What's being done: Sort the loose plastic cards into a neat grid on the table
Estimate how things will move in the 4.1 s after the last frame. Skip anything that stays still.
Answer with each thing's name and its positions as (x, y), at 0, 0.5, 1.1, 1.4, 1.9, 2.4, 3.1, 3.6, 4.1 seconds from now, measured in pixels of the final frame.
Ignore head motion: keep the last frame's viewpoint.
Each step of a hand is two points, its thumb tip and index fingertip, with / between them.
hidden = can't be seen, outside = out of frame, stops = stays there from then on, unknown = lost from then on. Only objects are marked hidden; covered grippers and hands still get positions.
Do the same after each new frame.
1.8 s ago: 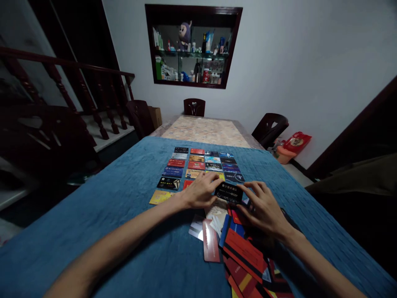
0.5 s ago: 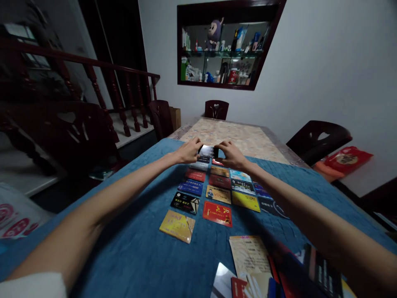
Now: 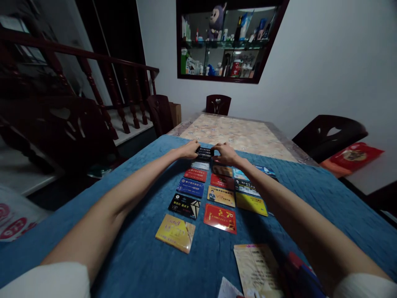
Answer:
left hand: (195, 155)/(199, 151) (195, 157)/(198, 155) (194, 158)/(199, 156) (194, 157)/(200, 156) (193, 157)/(200, 154) (197, 153)/(200, 151) (215, 177)/(216, 181) (259, 238)/(266, 241) outside
right hand: (213, 158)/(210, 151) (211, 161)/(209, 156) (210, 161)/(207, 156) (210, 161)/(208, 156) (216, 160)/(208, 154) (221, 157)/(220, 158) (250, 182)/(250, 186) (301, 231)/(296, 231) (353, 278)/(338, 274)

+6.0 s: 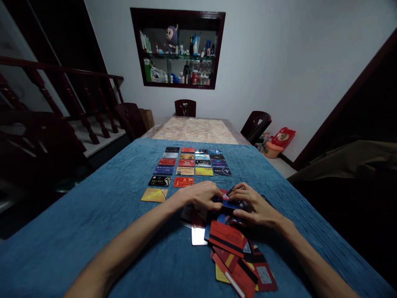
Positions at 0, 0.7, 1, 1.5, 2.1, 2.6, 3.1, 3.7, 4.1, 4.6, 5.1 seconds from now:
dark blue card: (230, 205) (227, 198) (226, 196) (232, 190) (230, 192) (222, 194) (219, 198) (214, 196) (213, 195) (213, 195) (204, 194)
left hand: (221, 206)/(219, 207) (217, 194)/(218, 198) (214, 193)/(218, 198) (219, 193)/(223, 196) (227, 192)/(230, 192) (212, 195)/(214, 197) (206, 202)/(212, 199) (203, 197)/(208, 195) (202, 196)/(206, 194) (202, 195)/(208, 187) (193, 201)/(200, 185)
right hand: (232, 213)/(226, 204) (234, 201)/(229, 201) (236, 197)/(231, 199) (238, 190)/(235, 187) (234, 196)/(231, 194) (233, 198)/(229, 196) (229, 199)/(223, 196) (225, 202)/(218, 191) (226, 199)/(218, 189) (225, 199)/(219, 189) (215, 200)/(210, 187)

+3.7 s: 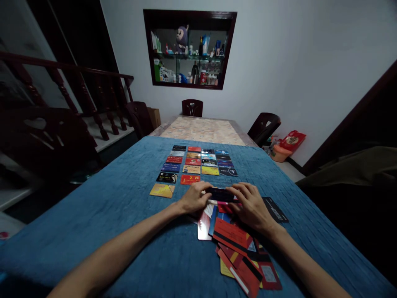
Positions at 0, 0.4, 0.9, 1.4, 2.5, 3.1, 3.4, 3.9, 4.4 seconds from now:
dark blue card: (220, 195) (219, 194) (218, 193) (206, 192) (172, 167) (167, 167) stops
left hand: (209, 195)/(214, 193) (208, 194)/(212, 192) (208, 193)/(214, 185) (199, 197)/(207, 182) (167, 173)/(174, 164) (163, 171)/(168, 165) (164, 171)/(169, 166) (164, 171)/(168, 168) (164, 171)/(167, 169)
right hand: (231, 201)/(225, 189) (232, 198)/(225, 187) (231, 198)/(226, 187) (221, 198)/(217, 185) (183, 175)/(181, 166) (178, 173)/(177, 168) stops

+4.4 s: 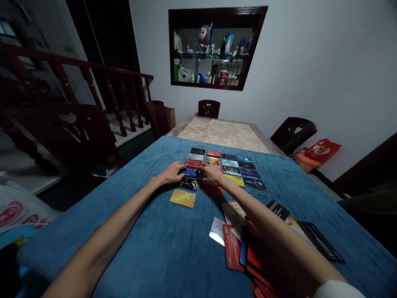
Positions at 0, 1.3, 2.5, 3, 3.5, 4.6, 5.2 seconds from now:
dark blue card: (191, 172) (200, 174) stops
red card with gold design: (261, 231) (261, 231) (261, 231) (263, 231) (266, 228) (270, 215) (277, 216)
left hand: (184, 174)/(186, 172) (196, 173)/(197, 176) (260, 236)/(254, 223) (258, 237)/(256, 225) (256, 228)/(249, 228) (246, 211)/(250, 216) (256, 217)/(260, 215)
right hand: (199, 179)/(197, 172) (237, 187)/(235, 190) (268, 228)/(263, 221) (267, 240)/(261, 225) (275, 231)/(265, 227) (281, 216)/(276, 217) (283, 214)/(277, 211)

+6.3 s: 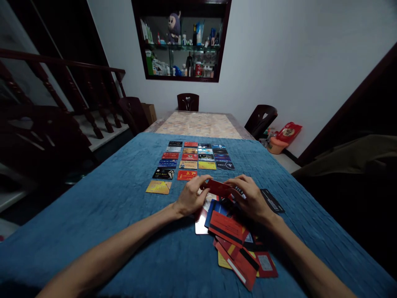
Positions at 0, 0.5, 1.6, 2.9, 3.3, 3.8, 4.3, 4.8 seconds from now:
red card with gold design: (219, 188) (217, 190) (206, 184) (185, 176) stops
left hand: (208, 189)/(213, 179) (208, 193)/(214, 183) (196, 190)/(205, 175) (179, 180)/(182, 177) (179, 180)/(182, 177) (180, 180)/(182, 177) (180, 178)/(183, 179) (189, 182)/(193, 180)
right hand: (230, 188)/(224, 184) (226, 192)/(219, 183) (216, 191)/(212, 177) (196, 182)/(194, 177) (195, 182)/(194, 176) (195, 181)/(193, 177) (199, 181)/(196, 175) (220, 191)/(216, 191)

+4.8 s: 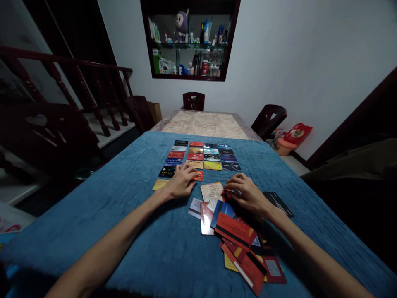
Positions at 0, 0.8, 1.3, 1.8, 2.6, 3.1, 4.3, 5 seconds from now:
red card with black magnetic stripe: (233, 230) (234, 230) (225, 217) (227, 207) (222, 198) (223, 197) (220, 190) (217, 176)
left hand: (195, 182)/(199, 180) (218, 235)/(228, 227) (214, 222)/(220, 216) (215, 208)/(218, 210) (209, 198)/(217, 192) (208, 198)/(218, 189) (207, 191)/(215, 183) (207, 177)/(214, 166)
right hand: (226, 192)/(222, 191) (231, 203)/(227, 203) (230, 207)/(227, 206) (230, 212)/(224, 209) (231, 202)/(223, 193) (231, 200)/(224, 190) (233, 194)/(227, 183) (224, 180)/(220, 166)

